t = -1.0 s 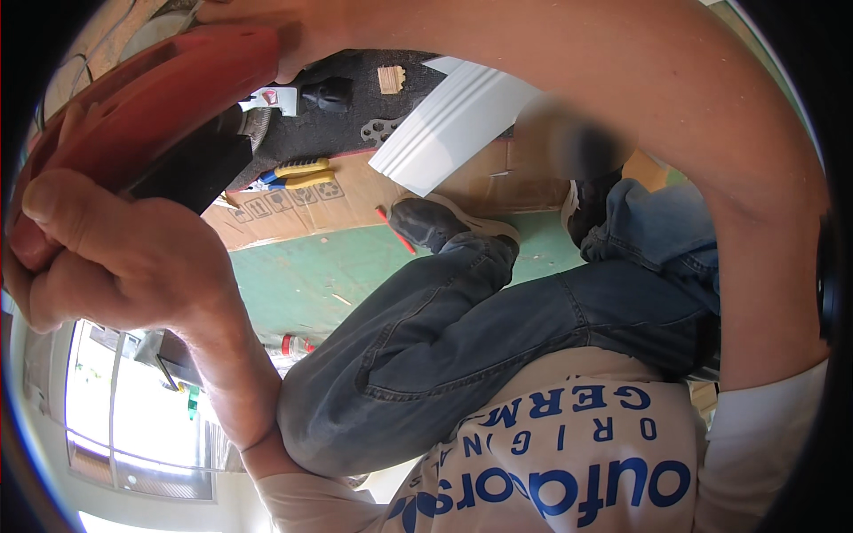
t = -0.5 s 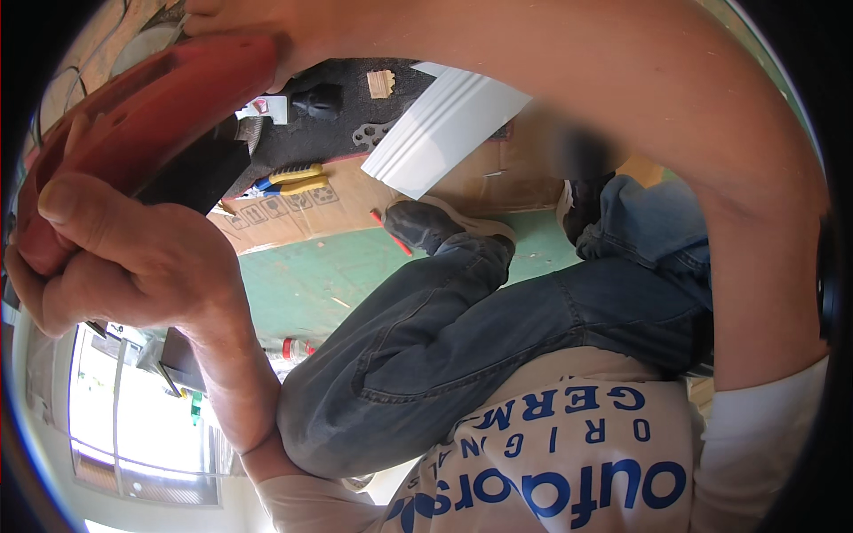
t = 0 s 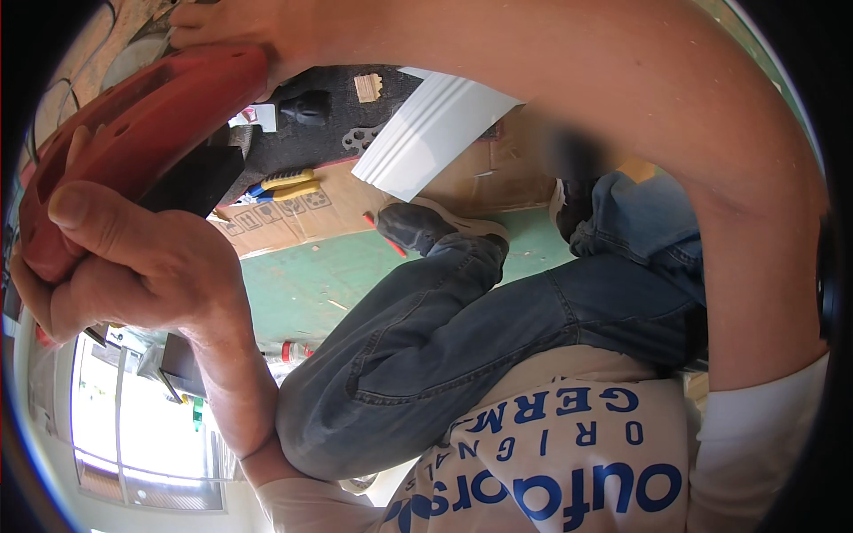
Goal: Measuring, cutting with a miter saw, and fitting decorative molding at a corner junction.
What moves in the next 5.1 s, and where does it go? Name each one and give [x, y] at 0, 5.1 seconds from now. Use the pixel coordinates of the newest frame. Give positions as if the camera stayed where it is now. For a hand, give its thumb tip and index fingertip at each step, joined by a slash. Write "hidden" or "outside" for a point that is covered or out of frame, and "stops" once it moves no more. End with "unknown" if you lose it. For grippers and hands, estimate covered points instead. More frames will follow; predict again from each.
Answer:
right hand: [221, 80]/[169, 65] [257, 82]/[200, 66]

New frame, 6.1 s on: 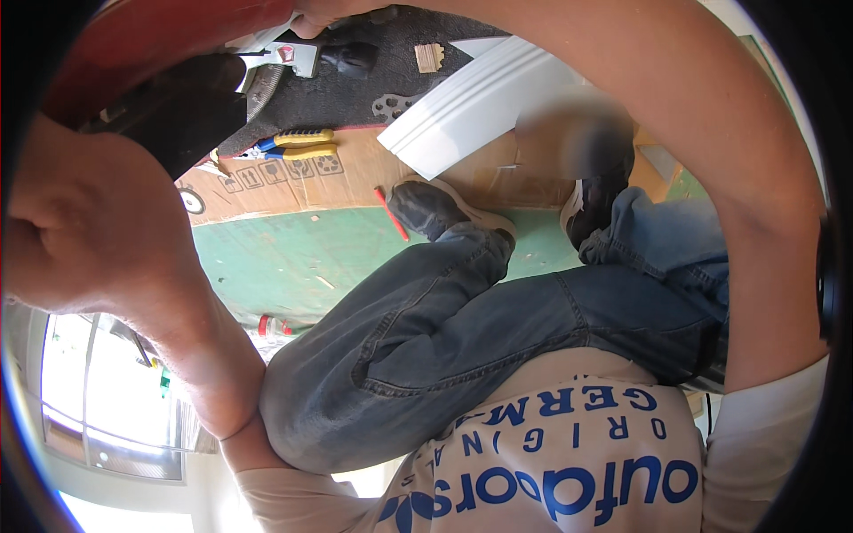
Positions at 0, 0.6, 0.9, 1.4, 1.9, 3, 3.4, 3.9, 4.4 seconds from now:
red miter saw: [153, 67] [169, 55] [172, 50] [186, 37] [201, 23] hidden hidden hidden hidden
right hand: [304, 17]/outside [305, 11]/outside [298, 15]/outside [276, 21]/outside [280, 14]/outside [472, 72]/outside unknown

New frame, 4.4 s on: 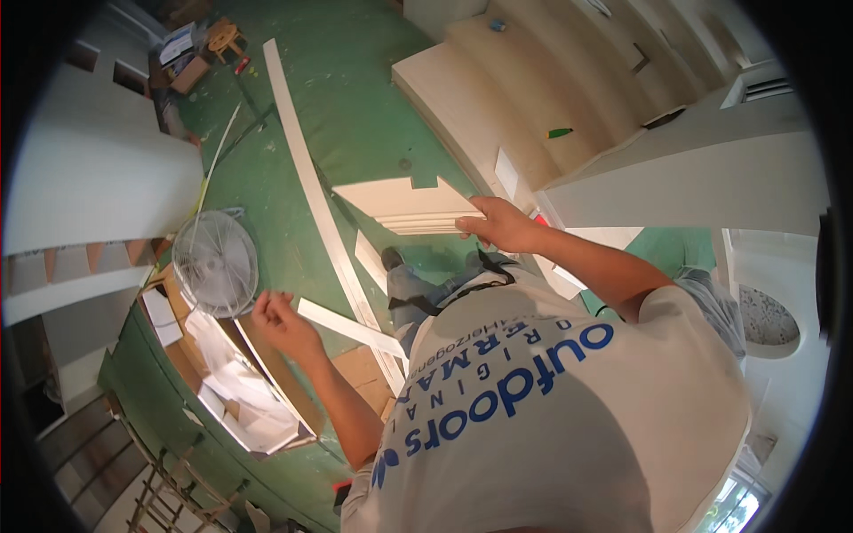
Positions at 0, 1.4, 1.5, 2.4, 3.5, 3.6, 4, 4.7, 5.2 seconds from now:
notched white molding piece: [407, 207] outside outside [695, 82] [691, 104] stops
left hand: [276, 296]/[270, 290] outside outside [679, 78]/[687, 80] [671, 108]/[672, 110] [671, 107]/[672, 109] [676, 105]/[671, 106] stops
right hand: [457, 224]/[458, 224] [474, 56]/[465, 69] [494, 31]/[480, 43] [697, 82]/[698, 87] [696, 98]/[697, 104] stops

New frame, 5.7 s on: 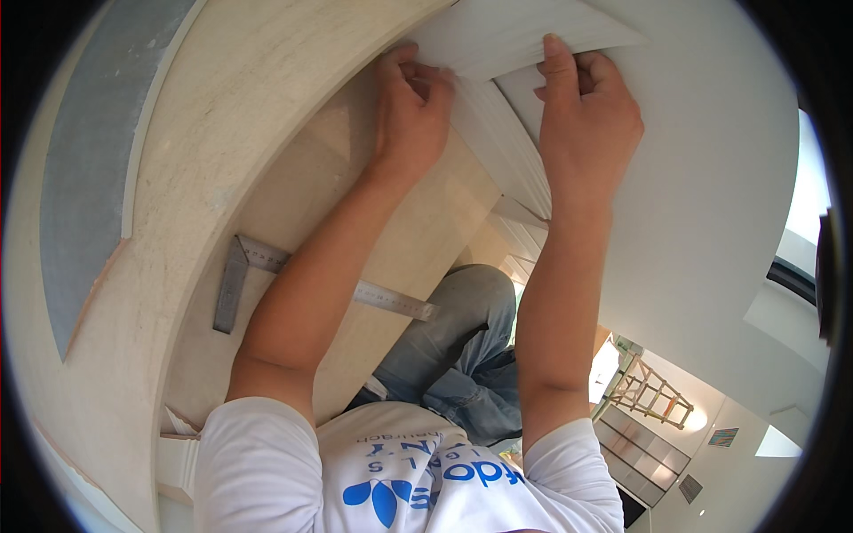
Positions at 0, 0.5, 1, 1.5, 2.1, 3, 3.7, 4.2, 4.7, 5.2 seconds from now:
notched white molding piece: [507, 33] [497, 34] [498, 39] [471, 50] [468, 61] hidden hidden hidden hidden hidden
left hand: [448, 74]/[413, 51] [453, 94]/[435, 36] [459, 113]/[450, 45] [461, 102]/[437, 34] [464, 101]/[434, 34] [464, 109]/[427, 43] [464, 109]/[427, 41] unknown
right hand: [544, 39]/[553, 70] [553, 33]/[558, 67] [546, 31]/[563, 62] [555, 190]/[571, 179] [550, 204]/[564, 193] [547, 193]/[563, 191] [561, 223]/[546, 218] [575, 208]/[554, 209] [575, 203]/[553, 209] [575, 200]/[557, 212]

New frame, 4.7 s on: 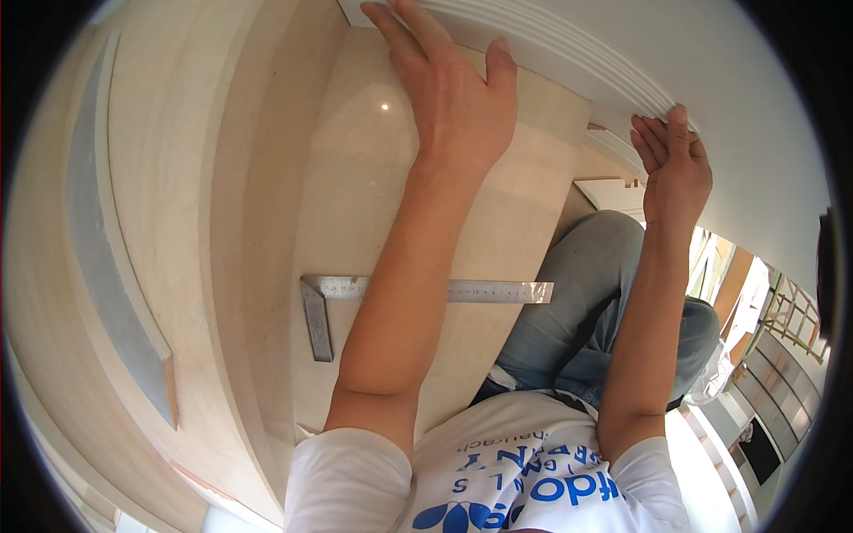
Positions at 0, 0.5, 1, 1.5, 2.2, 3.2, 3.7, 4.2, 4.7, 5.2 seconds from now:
left hand: [488, 42]/[385, 1] [495, 48]/[391, 9] [504, 55]/[395, 14] [502, 55]/[395, 8] [493, 59]/outside [518, 82]/[455, 3] [526, 89]/[511, 18] [533, 94]/[528, 24] [540, 95]/[540, 27] [547, 96]/[540, 29]
right hand: [679, 106]/[658, 120] [677, 103]/[663, 123] [676, 103]/[663, 125] [682, 104]/[664, 118] [676, 104]/[662, 127] [659, 98]/[643, 113] [669, 104]/[654, 124] [706, 72]/[713, 53] outside outside

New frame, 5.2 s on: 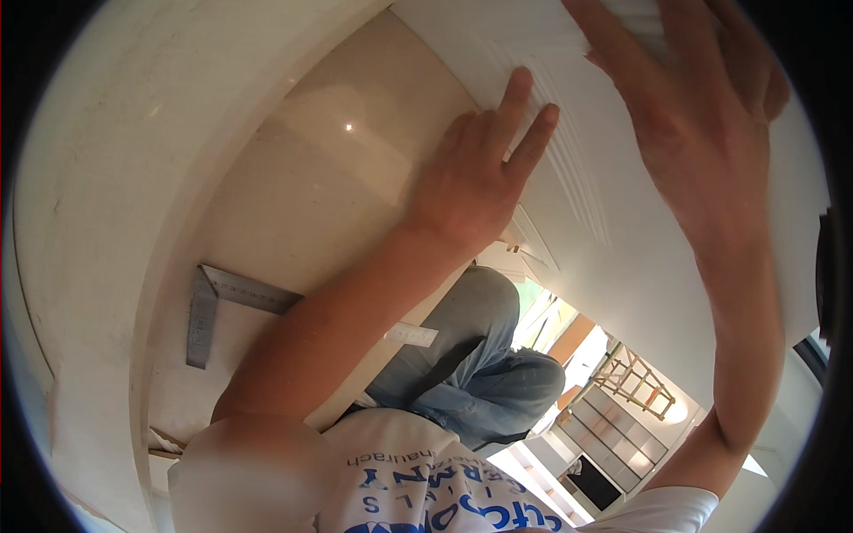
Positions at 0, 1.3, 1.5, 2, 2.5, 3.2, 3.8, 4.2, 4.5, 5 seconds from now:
notched white molding piece: [546, 16] hidden hidden hidden [519, 16] [536, 54] [564, 38] [585, 27] stops
long mitered white molding piece: [536, 140] [539, 144] [532, 134] [535, 129] [535, 132] [545, 153] [540, 137] [532, 139] [535, 142] [491, 92]
left hand: [504, 167]/[541, 117] [506, 160]/[526, 82] [500, 144]/[487, 77] [497, 125]/[478, 79] [484, 124]/[473, 85] [492, 102]/[491, 17] [473, 89]/[458, 16] [474, 87]/[444, 15] [473, 84]/[440, 13] [447, 64]/outside

